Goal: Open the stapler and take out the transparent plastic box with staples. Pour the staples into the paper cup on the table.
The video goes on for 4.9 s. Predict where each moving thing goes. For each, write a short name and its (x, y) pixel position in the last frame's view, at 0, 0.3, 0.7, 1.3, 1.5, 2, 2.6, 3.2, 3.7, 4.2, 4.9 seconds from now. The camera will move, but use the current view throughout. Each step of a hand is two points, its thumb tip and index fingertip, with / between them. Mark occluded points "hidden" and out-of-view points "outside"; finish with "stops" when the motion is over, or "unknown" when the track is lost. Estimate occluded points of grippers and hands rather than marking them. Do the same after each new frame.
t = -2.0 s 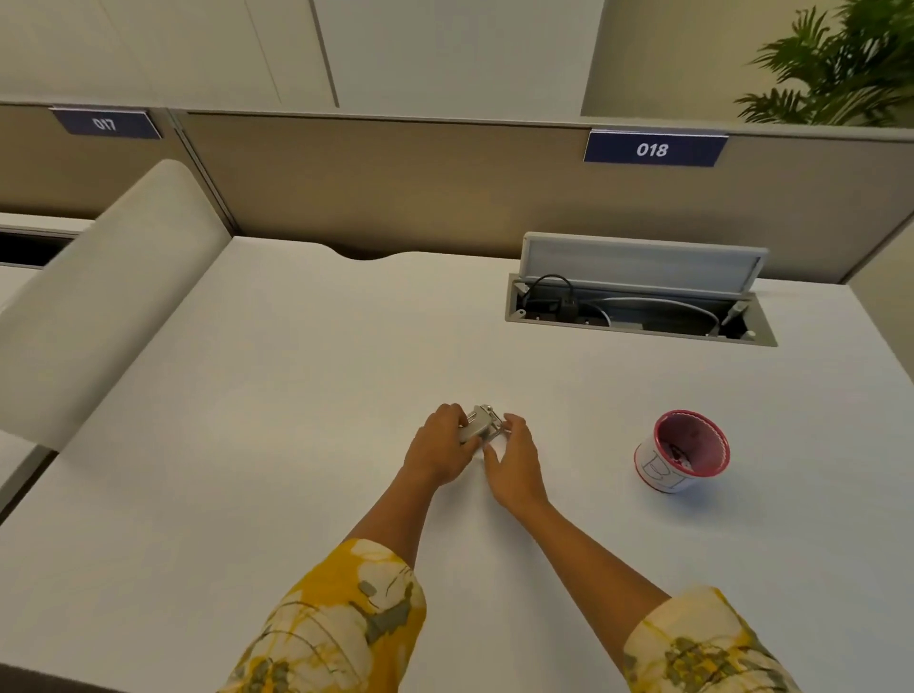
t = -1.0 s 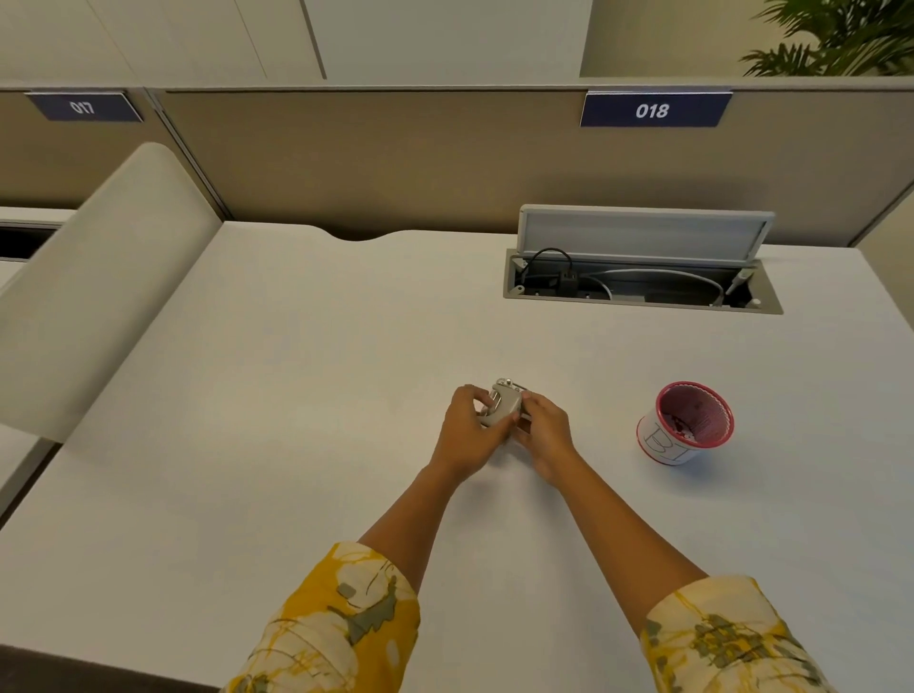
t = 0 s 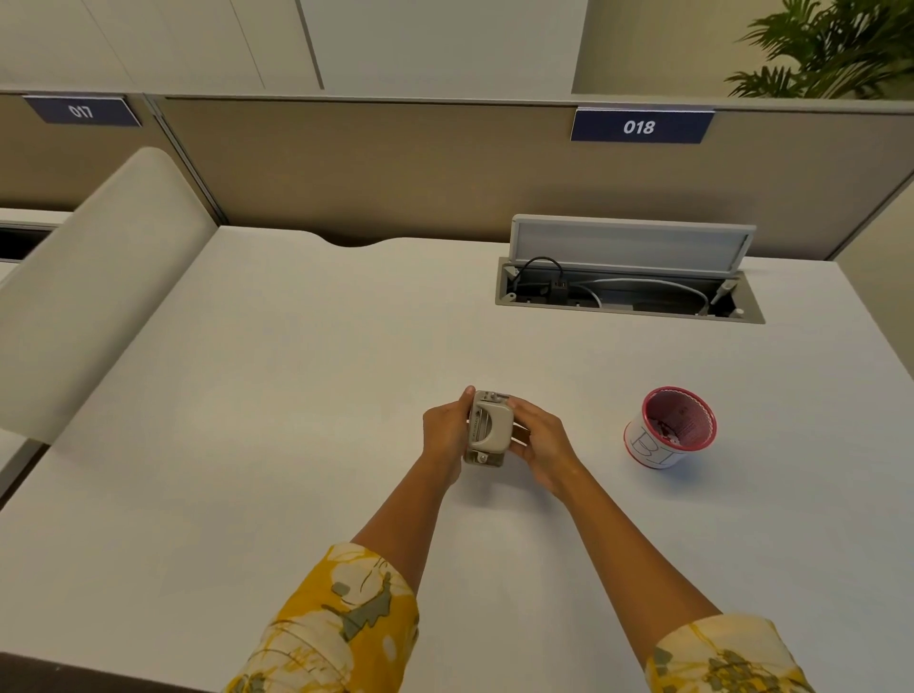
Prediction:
grey metal hole punch (stapler): (488, 429) (485, 426) (487, 429) (486, 422) (497, 414) (506, 399) (504, 400) (529, 392) (558, 436) (541, 467) (558, 470)
transparent plastic box: hidden hidden hidden hidden hidden hidden hidden (492, 402) (480, 402) (498, 401) (529, 405)
left hand: (472, 391)/(489, 407) (466, 390)/(484, 404) (467, 395)/(484, 410) (465, 393)/(483, 403) (474, 395)/(496, 401) (483, 399)/(508, 401) (477, 403)/(504, 406) (468, 404)/(485, 403) (456, 404)/(472, 403) (474, 403)/(493, 406) (506, 403)/(526, 410)
right hand: (509, 402)/(492, 400) (506, 395)/(489, 401) (505, 403)/(492, 409) (479, 407)/(485, 414) (496, 398)/(497, 401) (508, 384)/(505, 394) (510, 381)/(504, 397) (538, 380)/(519, 379) (560, 425)/(540, 424) (543, 453)/(544, 473) (573, 454)/(574, 468)

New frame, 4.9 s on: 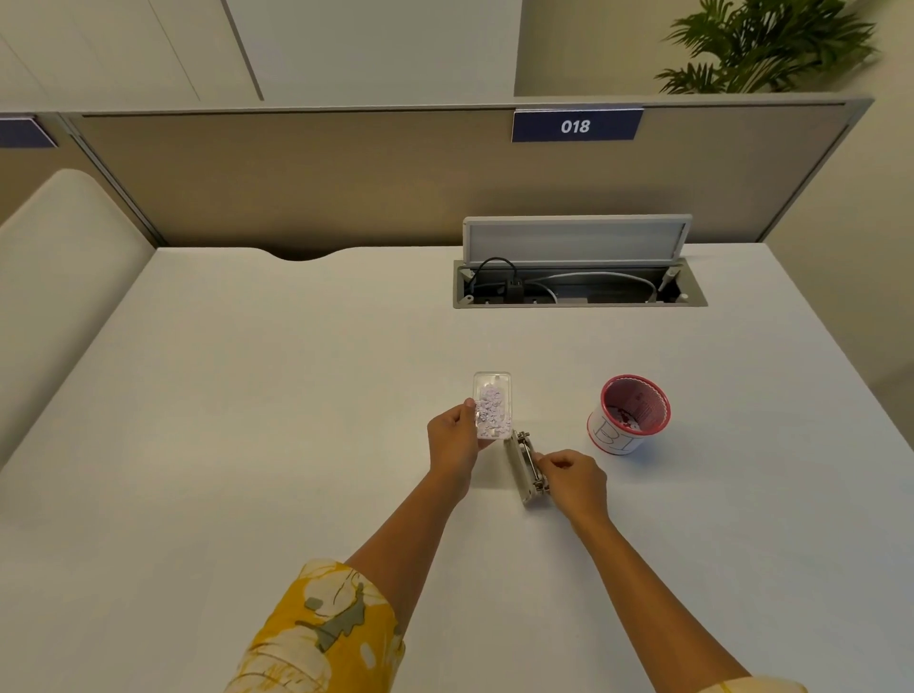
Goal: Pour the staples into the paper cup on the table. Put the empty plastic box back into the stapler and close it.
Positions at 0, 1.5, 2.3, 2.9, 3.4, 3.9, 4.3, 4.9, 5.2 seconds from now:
transparent plastic box: (493, 406) (648, 391) (640, 402) (670, 394) (646, 407) (655, 393) (578, 387) (489, 413) (461, 422)
left hand: (469, 406)/(490, 411) (605, 424)/(613, 397) (602, 443)/(615, 414) (602, 445)/(614, 414) (602, 444)/(614, 414) (601, 431)/(608, 400) (530, 358)/(538, 363) (490, 405)/(489, 404) (463, 411)/(463, 412)
right hand: (539, 450)/(542, 463) (689, 388)/(689, 379) (665, 427)/(671, 408) (708, 410)/(720, 399) (685, 423)/(689, 411) (691, 412)/(702, 404) (617, 385)/(618, 375) (516, 410)/(525, 404) (498, 469)/(529, 436)

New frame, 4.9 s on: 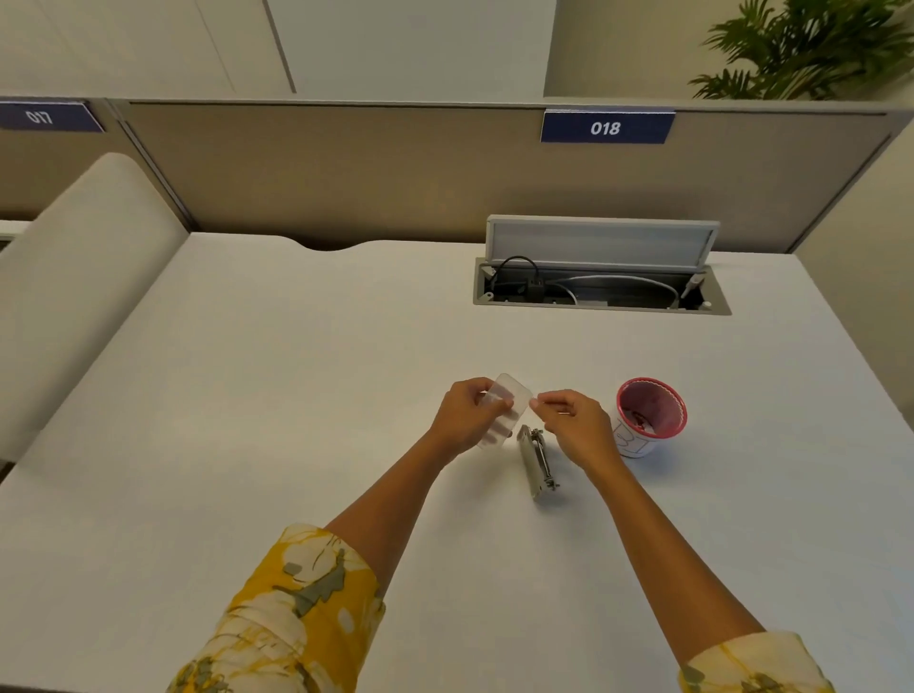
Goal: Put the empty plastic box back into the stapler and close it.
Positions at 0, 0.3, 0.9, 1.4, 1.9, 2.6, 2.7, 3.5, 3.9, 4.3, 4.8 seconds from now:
grey metal hole punch (stapler): (537, 462) (533, 460) (528, 443) (501, 437) (480, 440) (482, 437) (482, 435) (483, 427) (485, 428) (486, 431) (486, 440)
transparent plastic box: (504, 407) (476, 415) (463, 444) (475, 441) hidden hidden hidden hidden hidden hidden hidden
left hand: (506, 399)/(504, 398) (479, 404)/(478, 404) (459, 421)/(474, 415) (468, 407)/(484, 403) (448, 411)/(485, 404) (460, 410)/(499, 414) (465, 408)/(499, 415) (454, 413)/(493, 415) (459, 416)/(499, 418) (459, 417)/(499, 419) (464, 409)/(496, 407)
right hand: (532, 406)/(541, 401) (510, 464)/(542, 434) (519, 433)/(525, 429) (492, 393)/(491, 411) (472, 416)/(486, 418) (475, 417)/(486, 411) (477, 417)/(488, 411) (484, 414)/(493, 403) (483, 415)/(492, 405) (482, 418)/(491, 408) (484, 426)/(491, 413)

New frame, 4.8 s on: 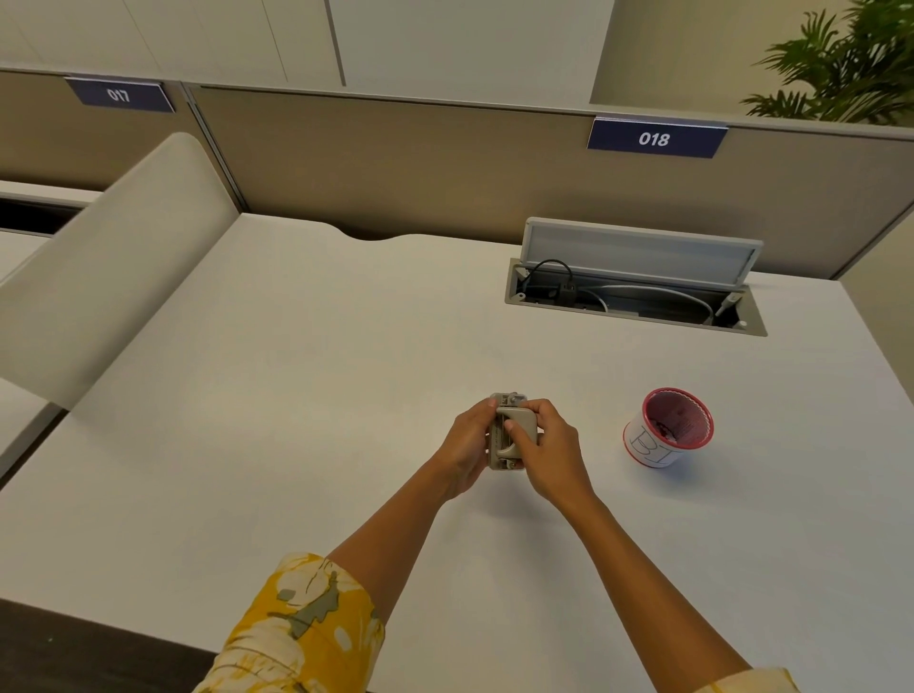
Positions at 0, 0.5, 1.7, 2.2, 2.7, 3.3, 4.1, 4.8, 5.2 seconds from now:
grey metal hole punch (stapler): (511, 432) (512, 433) (508, 436) (500, 421) (513, 408) (523, 396) (507, 388) (497, 395) (490, 385)
left hand: (491, 401)/(522, 401) (495, 403)/(519, 403) (495, 403)/(512, 403) (482, 394)/(498, 390) (492, 401)/(508, 401) (495, 418)/(507, 414) (488, 414)/(497, 405) (492, 399)/(491, 380) (483, 392)/(481, 373)
right hand: (509, 418)/(517, 406) (508, 421)/(516, 409) (523, 401)/(524, 396) (515, 444)/(513, 428) (520, 440)/(518, 422) (530, 434)/(527, 412) (515, 419)/(517, 394) (514, 425)/(510, 405) (508, 417)/(501, 392)

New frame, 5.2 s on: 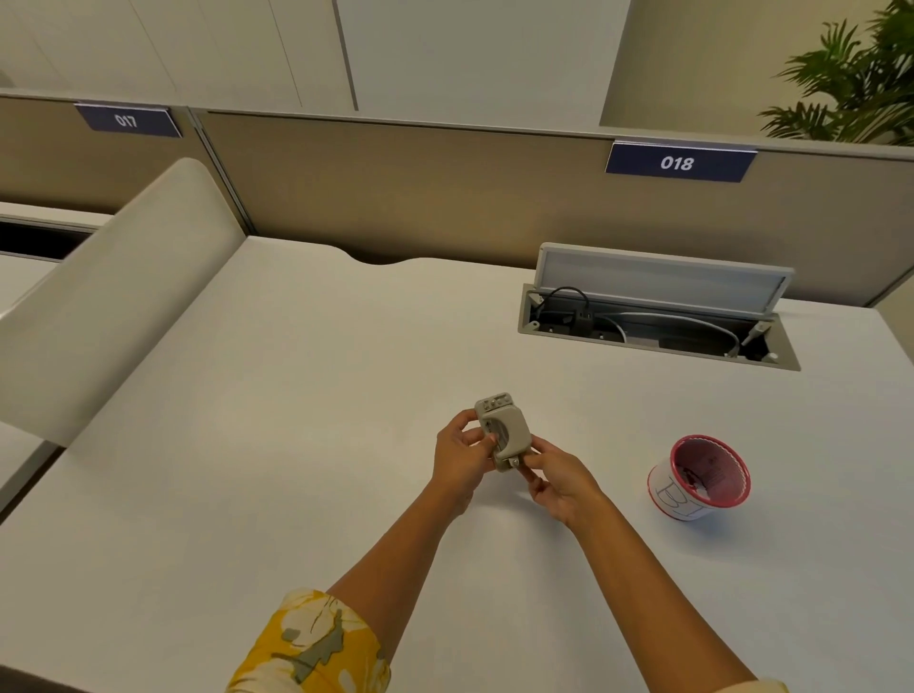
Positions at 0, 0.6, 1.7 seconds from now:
grey metal hole punch (stapler): (504, 430) (473, 373) (474, 325)
left hand: (496, 438)/(495, 417) (473, 385)/(444, 358) (478, 347)/(446, 317)
right hand: (524, 465)/(516, 436) (476, 385)/(495, 373) (481, 344)/(492, 321)

